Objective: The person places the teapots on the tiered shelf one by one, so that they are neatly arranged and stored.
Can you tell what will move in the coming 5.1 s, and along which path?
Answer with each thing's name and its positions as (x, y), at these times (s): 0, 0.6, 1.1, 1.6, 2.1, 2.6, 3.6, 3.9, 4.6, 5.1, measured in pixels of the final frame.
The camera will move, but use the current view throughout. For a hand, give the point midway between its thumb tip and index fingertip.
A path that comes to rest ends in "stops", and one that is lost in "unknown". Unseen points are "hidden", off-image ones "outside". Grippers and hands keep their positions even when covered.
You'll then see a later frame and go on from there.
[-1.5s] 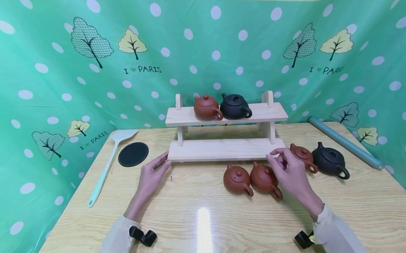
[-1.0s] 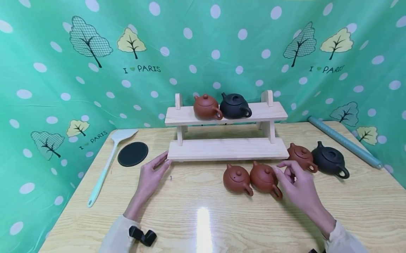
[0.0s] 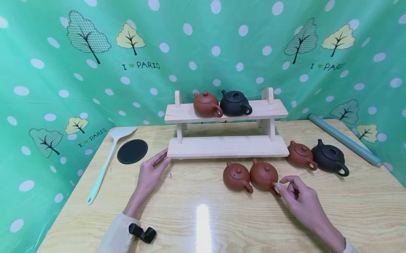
large round reddish-brown clay teapot: (264, 175) (264, 175) (264, 175) (264, 175) (265, 175) (266, 174) (270, 165) (271, 161) (270, 151) (270, 143)
right hand: (278, 187) (277, 193) (275, 193) (275, 191) (277, 190) (280, 189) (285, 181) (286, 178) (285, 166) (284, 157)

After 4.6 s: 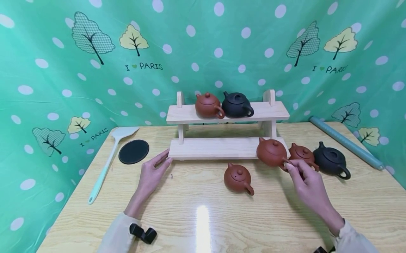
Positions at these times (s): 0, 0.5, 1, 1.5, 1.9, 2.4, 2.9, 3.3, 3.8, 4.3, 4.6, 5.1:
large round reddish-brown clay teapot: (271, 153) (272, 144) (273, 137) (273, 129) (273, 121) (272, 115) (270, 111) (268, 108) (267, 105) stops
right hand: (286, 168) (286, 159) (287, 151) (287, 142) (286, 133) (285, 126) (283, 121) (280, 117) (279, 114) (278, 111) stops

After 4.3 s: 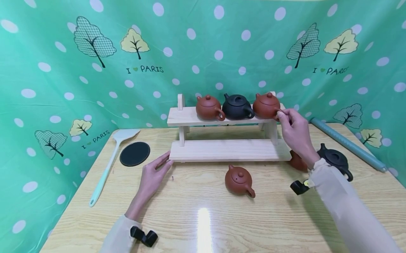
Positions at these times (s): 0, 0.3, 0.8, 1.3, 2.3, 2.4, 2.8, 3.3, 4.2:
right hand: (278, 113) (277, 112) (276, 111) (280, 112) (279, 140) (279, 142) (276, 154) (270, 167) (257, 184)

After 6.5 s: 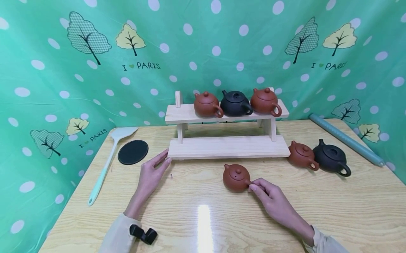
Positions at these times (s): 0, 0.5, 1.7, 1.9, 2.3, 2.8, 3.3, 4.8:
small round reddish-brown clay teapot: (237, 178) (236, 175) (228, 165) (226, 163) (223, 159) (220, 155) (217, 152) (209, 145)
right hand: (248, 189) (249, 187) (241, 176) (240, 174) (236, 170) (232, 164) (229, 161) (217, 153)

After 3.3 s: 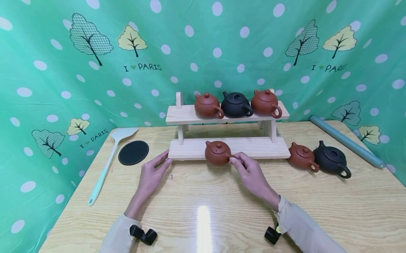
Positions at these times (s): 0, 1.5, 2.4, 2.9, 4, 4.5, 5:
small round reddish-brown clay teapot: (218, 153) (209, 146) stops
right hand: (229, 162) (218, 154) (215, 152) (215, 152) (217, 152) (236, 154) (262, 158)

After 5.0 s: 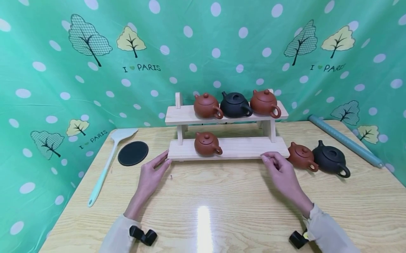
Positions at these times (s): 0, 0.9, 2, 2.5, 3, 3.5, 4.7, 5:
right hand: (261, 158) (293, 163) (318, 164) (318, 165) (313, 167) (311, 167) (316, 166) (317, 166)

